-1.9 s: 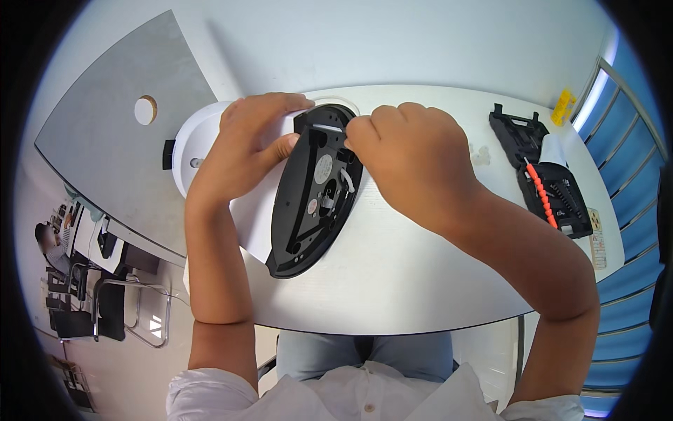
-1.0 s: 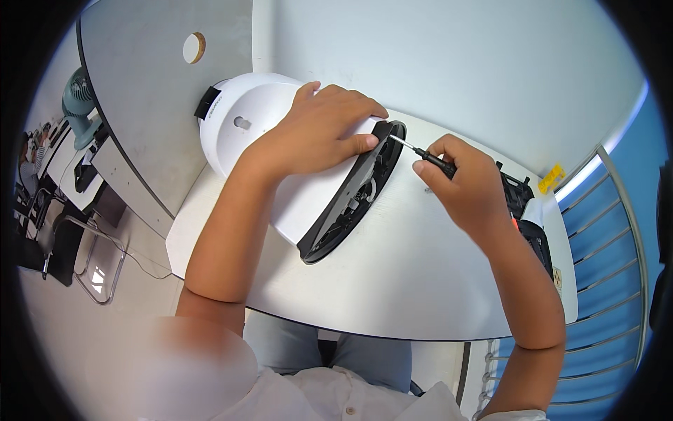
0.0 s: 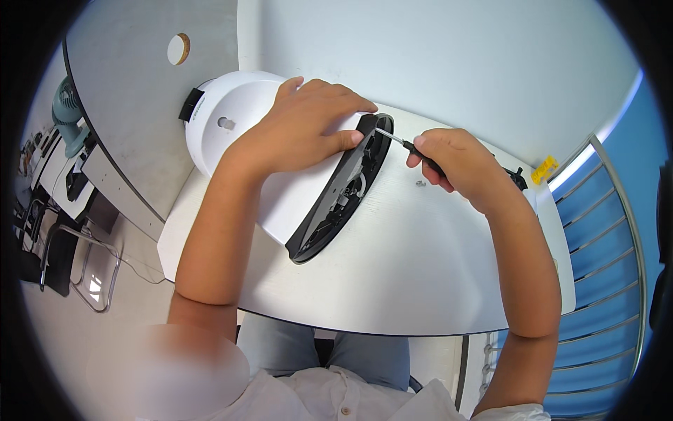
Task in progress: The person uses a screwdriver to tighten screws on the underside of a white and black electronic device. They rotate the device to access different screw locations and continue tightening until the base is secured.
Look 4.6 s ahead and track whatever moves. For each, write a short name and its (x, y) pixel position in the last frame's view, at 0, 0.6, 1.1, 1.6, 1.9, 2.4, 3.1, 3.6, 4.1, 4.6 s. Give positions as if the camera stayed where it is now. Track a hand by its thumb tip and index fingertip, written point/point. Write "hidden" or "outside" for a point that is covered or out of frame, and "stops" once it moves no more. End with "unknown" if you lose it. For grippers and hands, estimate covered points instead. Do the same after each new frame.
white appliance with black base: (289, 168) (310, 168) (314, 165) (319, 168) (317, 166) (320, 164) (320, 164) (320, 164) (318, 164) (313, 163)
black-handled screwdriver: (412, 148) (400, 144) (372, 135) (392, 142) (384, 144) (392, 144) (386, 140) (391, 144) (389, 150) (387, 144)
left hand: (359, 135)/(365, 111) (345, 135)/(365, 109) (353, 135)/(363, 105) (356, 139)/(364, 108) (349, 137)/(359, 107) (349, 137)/(357, 107) (353, 139)/(361, 108) (356, 139)/(360, 107) (355, 139)/(359, 108) (349, 138)/(360, 109)
right hand: (413, 143)/(421, 169) (404, 154)/(422, 165) (382, 168)/(400, 170) (410, 160)/(415, 159) (402, 167)/(410, 163) (403, 173)/(411, 178) (395, 170)/(414, 150) (395, 159)/(411, 151) (397, 162)/(407, 157) (371, 141)/(374, 134)

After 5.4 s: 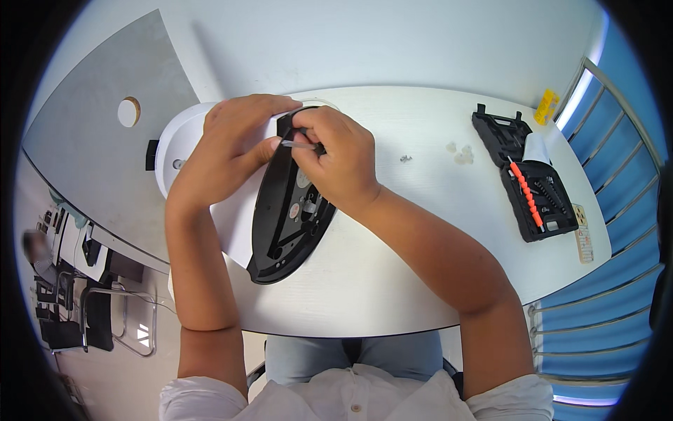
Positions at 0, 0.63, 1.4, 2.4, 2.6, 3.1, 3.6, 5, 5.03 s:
white appliance with black base: (250, 185) (246, 184) (244, 185) (258, 185) (259, 183) (260, 188) (261, 186) (268, 160) (268, 160)
black-handled screwdriver: (314, 147) (324, 144) (382, 125) (338, 252) (317, 265) (301, 271) (303, 266) (323, 202) (321, 203)
left hand: (280, 149)/(289, 106) (284, 144)/(291, 106) (284, 141)/(292, 108) (280, 121)/(289, 93) (292, 122)/(293, 93) (280, 118)/(285, 91) (283, 118)/(296, 90) (321, 83)/(313, 87) (321, 82)/(312, 86)
right hand: (295, 137)/(299, 128) (297, 134)/(305, 126) (356, 120)/(363, 115) (330, 262)/(320, 247) (329, 274)/(324, 265) (317, 277)/(320, 275) (316, 273)/(319, 268) (336, 207)/(355, 215) (336, 209)/(354, 215)

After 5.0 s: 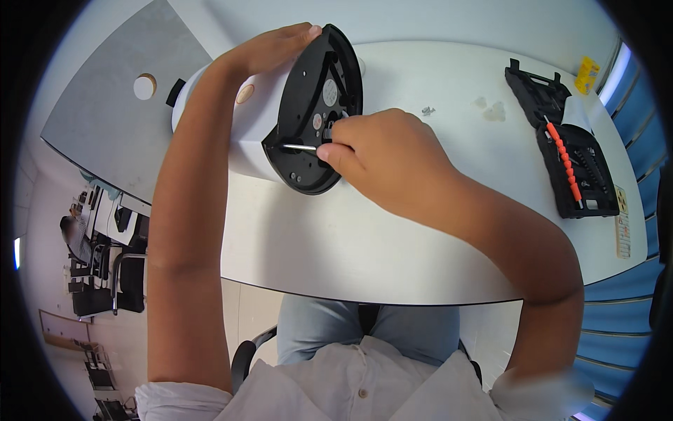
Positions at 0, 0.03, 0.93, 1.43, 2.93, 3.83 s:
black-handled screwdriver: (317, 148) (314, 150) (316, 165) (321, 158) (300, 158) (324, 167)
right hand: (329, 153)/(354, 163) (329, 156)/(353, 162) (331, 175)/(345, 170) (328, 165)/(345, 155) (333, 173)/(338, 166) (331, 172)/(352, 184)

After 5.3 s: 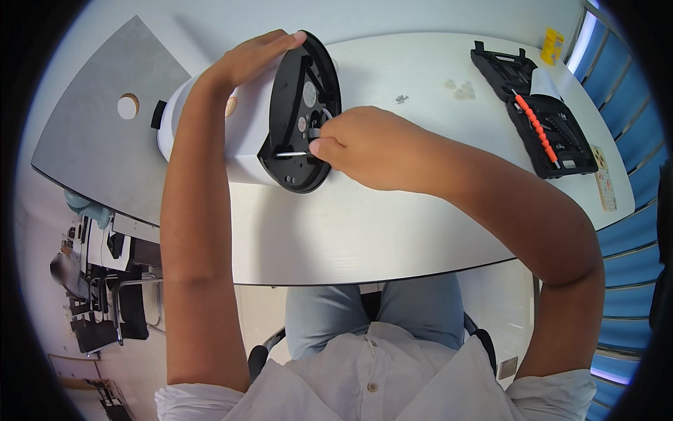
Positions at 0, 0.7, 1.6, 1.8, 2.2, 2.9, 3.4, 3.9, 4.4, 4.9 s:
black-handled screwdriver: (310, 154) (296, 150) (316, 140) (309, 137) (308, 132) (312, 131) (318, 130) (434, 93) (379, 91) (337, 133)
right hand: (315, 151)/(345, 162) (319, 156)/(331, 147) (339, 143)/(337, 134) (336, 131)/(326, 122) (333, 139)/(334, 128) (339, 135)/(330, 120) (340, 136)/(333, 120) (431, 107)/(437, 106) (388, 100)/(383, 91) (347, 136)/(353, 131)

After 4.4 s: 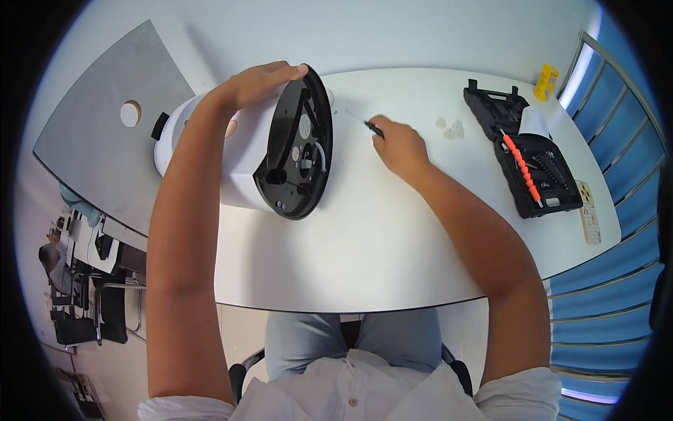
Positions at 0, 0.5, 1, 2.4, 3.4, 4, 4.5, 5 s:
white appliance with black base: (252, 145) (249, 143) (238, 154) stops
black-handled screwdriver: (371, 126) (326, 167) (311, 208) (309, 222) stops
left hand: (305, 69)/(290, 80) (294, 70)/(283, 72) (288, 80)/(275, 82) (280, 78)/(274, 86) (290, 78)/(284, 90) (288, 78)/(281, 85) stops
right hand: (379, 136)/(375, 127) (336, 171)/(342, 167) (320, 214)/(325, 208) (323, 232)/(326, 222) (319, 234)/(336, 231) (312, 226)/(331, 231) (313, 224)/(329, 217) (317, 221)/(335, 225)

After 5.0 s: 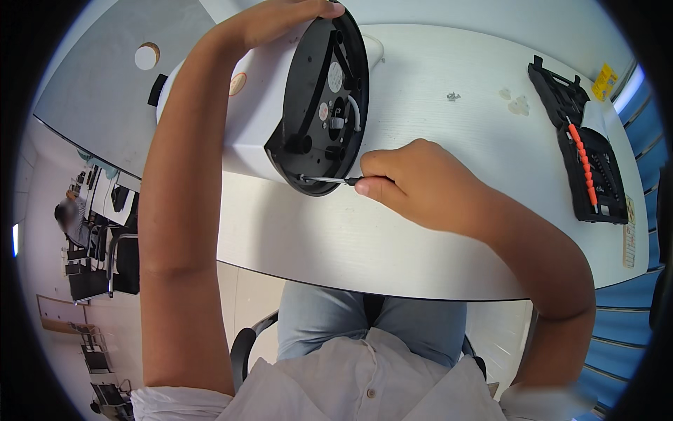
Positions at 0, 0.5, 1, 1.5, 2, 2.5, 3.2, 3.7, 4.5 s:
right hand: (364, 182)/(385, 189) (377, 180)/(386, 182) (362, 185)/(379, 185) (370, 177)/(384, 176) (365, 183)/(375, 178) (373, 183)/(376, 175) (372, 178)/(376, 176) (379, 173)/(375, 166) (380, 188)/(382, 173)

